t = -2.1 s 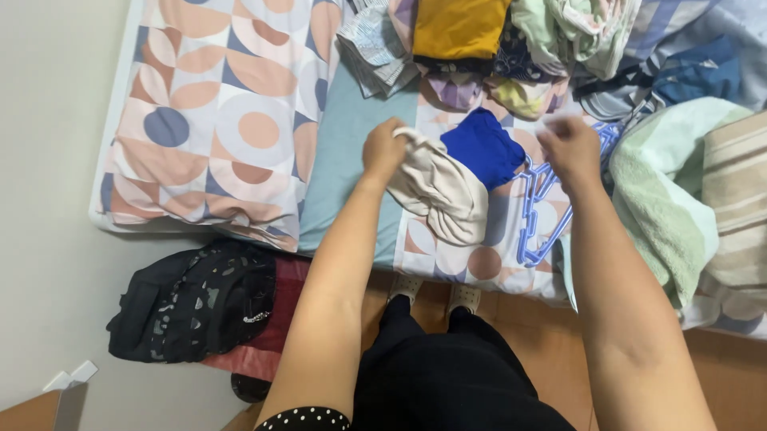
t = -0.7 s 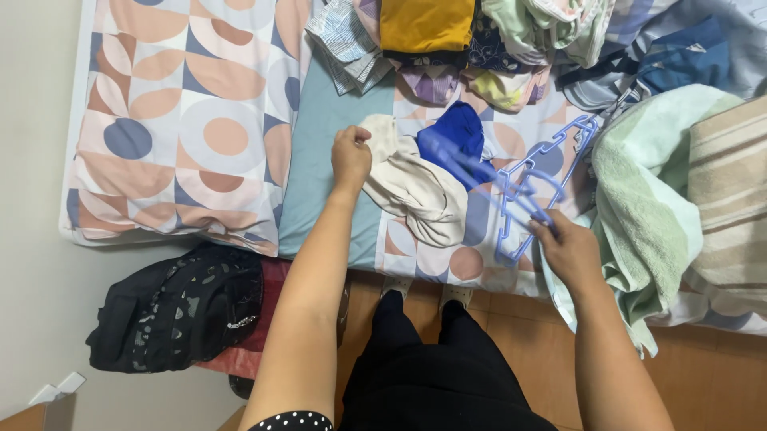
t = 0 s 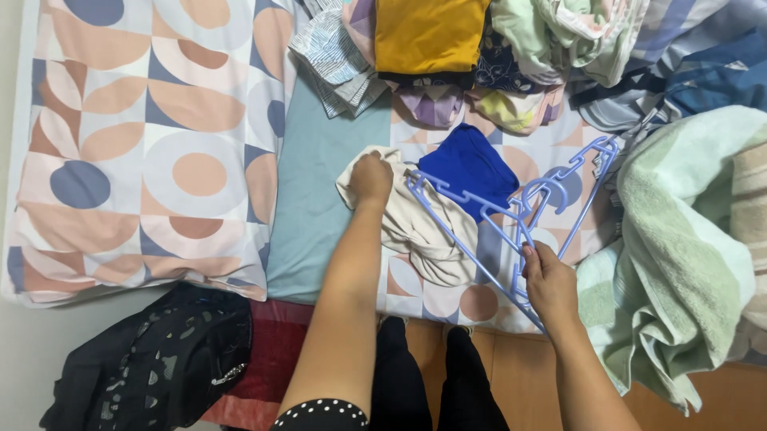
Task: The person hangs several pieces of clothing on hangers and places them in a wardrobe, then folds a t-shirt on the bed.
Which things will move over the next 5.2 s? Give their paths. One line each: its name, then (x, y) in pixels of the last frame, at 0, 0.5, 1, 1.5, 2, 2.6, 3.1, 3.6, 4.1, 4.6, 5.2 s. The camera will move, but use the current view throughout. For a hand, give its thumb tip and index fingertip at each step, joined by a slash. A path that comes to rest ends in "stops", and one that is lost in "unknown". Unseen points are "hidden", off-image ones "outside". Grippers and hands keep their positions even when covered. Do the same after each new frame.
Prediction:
cream short-sleeved top: (419, 221) (420, 227) (394, 218) (421, 277) (384, 237) (426, 306) (426, 325) (307, 415) outside outside outside
light blue plastic hanger: (491, 233) (522, 193) (487, 237) (563, 230) (568, 238) (420, 240) (368, 288) (153, 419) outside outside outside
left hand: (383, 161)/(380, 159) (380, 175)/(376, 170) (404, 218)/(396, 216) (404, 209)/(407, 195) (258, 266)/(260, 235) (256, 266)/(252, 247) (167, 318)/(164, 293) outside outside outside outside
right hand: (527, 248)/(524, 246) (496, 234)/(495, 215) (456, 203)/(455, 209) (486, 217)/(479, 197) (488, 182)/(491, 162) (580, 169)/(607, 148) (621, 175)/(617, 139) (390, 230)/(394, 207) outside outside outside

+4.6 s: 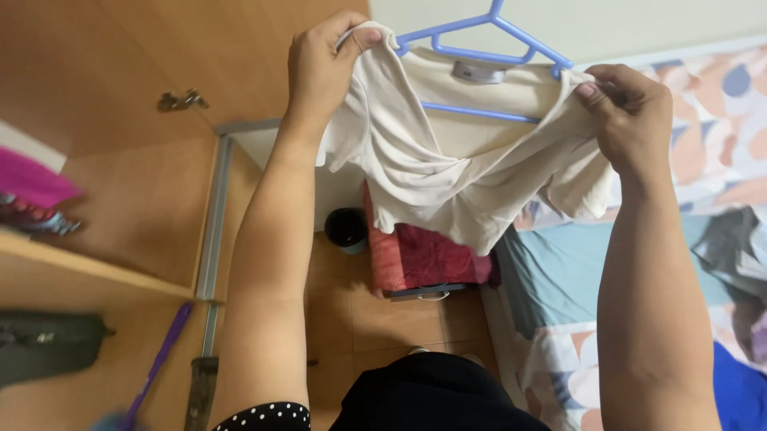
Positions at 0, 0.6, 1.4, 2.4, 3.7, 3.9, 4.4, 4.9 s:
cream short-sleeved top: (461, 162) (407, 165) (376, 187) (224, 95) outside outside outside outside
light blue plastic hanger: (485, 54) (371, 75) (307, 78) outside hidden hidden hidden hidden
left hand: (377, 32)/(370, 28) (286, 109)/(281, 115) (242, 146)/(222, 138) (204, 212)/(190, 212) outside outside outside outside
right hand: (584, 86)/(589, 73) (502, 66)/(491, 47) (447, 58)/(430, 50) outside outside outside unknown

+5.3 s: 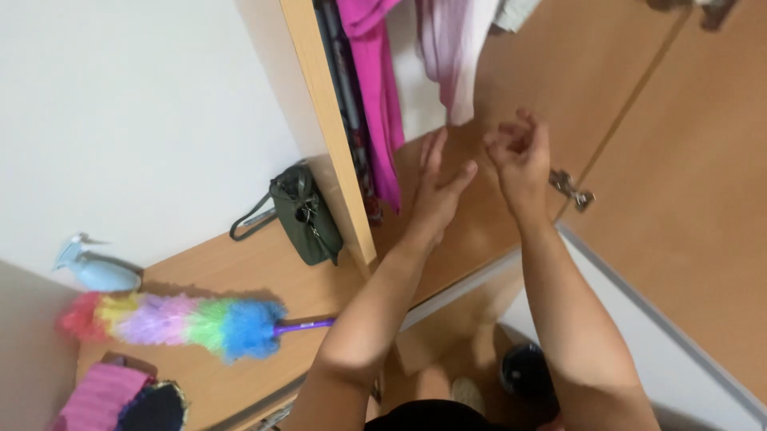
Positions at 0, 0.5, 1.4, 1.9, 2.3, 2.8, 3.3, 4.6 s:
left hand: (475, 165)/(444, 131) (573, 424)/(585, 393) outside outside outside outside outside outside
right hand: (491, 141)/(520, 113) outside outside outside outside unknown

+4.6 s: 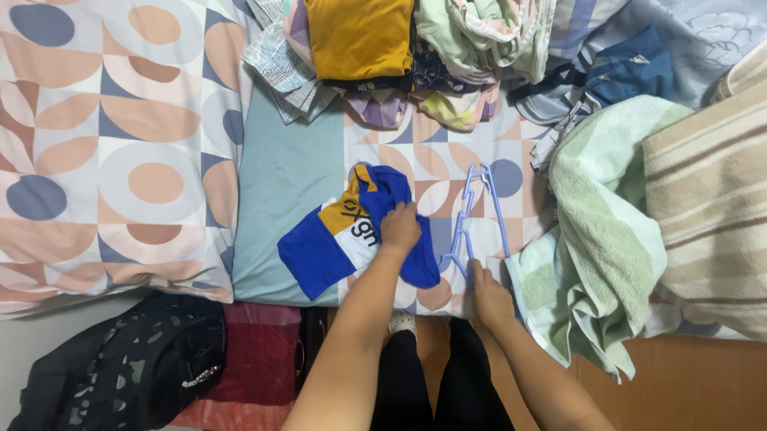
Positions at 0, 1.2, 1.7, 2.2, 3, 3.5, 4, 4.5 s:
light blue plastic hanger: (477, 221) outside outside outside (219, 204) (477, 216) (484, 220) (758, 141)
blue t-shirt with yellow and white panels: (360, 230) (290, 264) (260, 247) (405, 184) (354, 229) (341, 220) (356, 203) (261, 139)
left hand: (413, 222)/(413, 212) (70, 242)/(17, 258) outside (116, 66)/(125, 35) (193, 147)/(206, 145) (296, 281)/(267, 257) (280, 263)/(277, 256) outside
right hand: (472, 294)/(478, 259) (437, 182)/(424, 133) (442, 204)/(464, 134) (639, 116)/(679, 106) (213, 327)/(227, 299) (413, 275)/(423, 252) (453, 259)/(447, 247) (723, 137)/(702, 130)

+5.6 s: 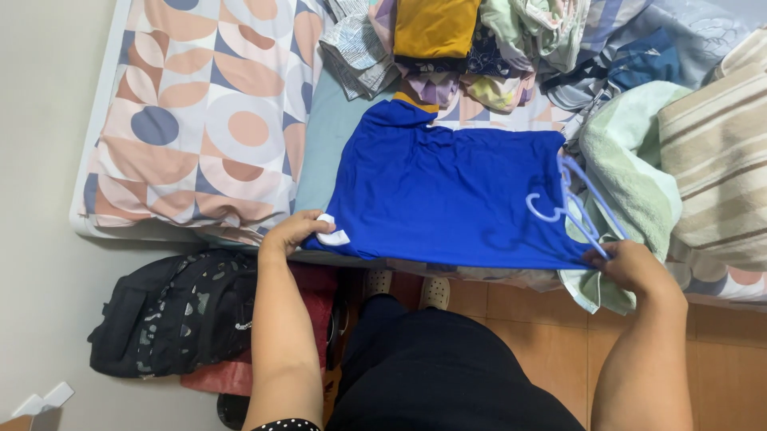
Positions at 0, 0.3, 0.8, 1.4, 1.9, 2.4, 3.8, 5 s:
light blue plastic hanger: (578, 206) (576, 153) (542, 112) (510, 152) (514, 135) (451, 55) (611, 91) outside
blue t-shirt with yellow and white panels: (449, 192) (451, 172) (446, 155) (443, 147) (410, 149) (418, 169) stops
navy floral garment: (489, 57) (489, 57) (489, 57) (489, 57) (489, 57) (489, 57) (473, 13) outside
left hand: (331, 229)/(335, 228) (340, 182)/(343, 178) (358, 151)/(341, 129) (360, 153)/(356, 150) (309, 149)/(300, 144) (378, 109)/(351, 95) outside unknown
right hand: (596, 265)/(585, 261) (582, 217)/(573, 208) (530, 171)/(528, 154) (507, 202)/(510, 198) (503, 187)/(499, 194) (466, 111)/(468, 113) (513, 139)/(513, 145) outside

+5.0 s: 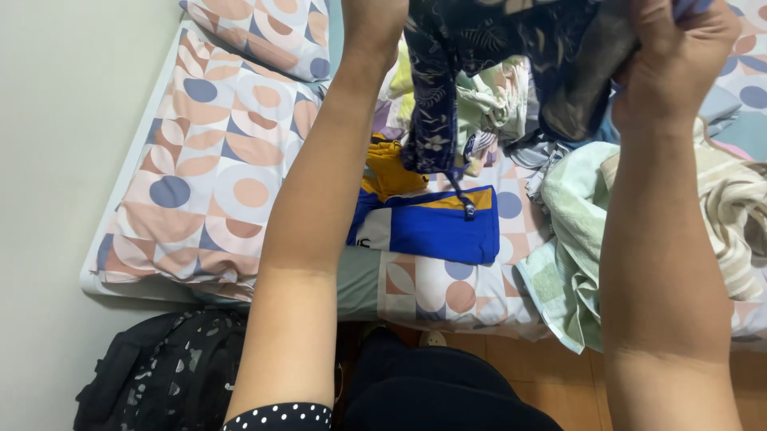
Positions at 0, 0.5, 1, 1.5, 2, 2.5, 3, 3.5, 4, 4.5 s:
light blue plastic hanger: (689, 7) (584, 149) (546, 201) (567, 220) (467, 162) (445, 116) (328, 260) (287, 301) (265, 301) (312, 270)
navy floral garment: (503, 54) (534, 143) (489, 261) (487, 256) (489, 251) (435, 260) (344, 424) outside outside (334, 389)
right hand: outside/(648, 12) (691, 56)/(678, 56) (557, 252)/(561, 256) (556, 258)/(548, 260) (467, 228)/(476, 199) (415, 192)/(430, 161) (302, 344)/(303, 291) (292, 381)/(281, 318) (311, 371)/(299, 348) (346, 312)/(346, 294)

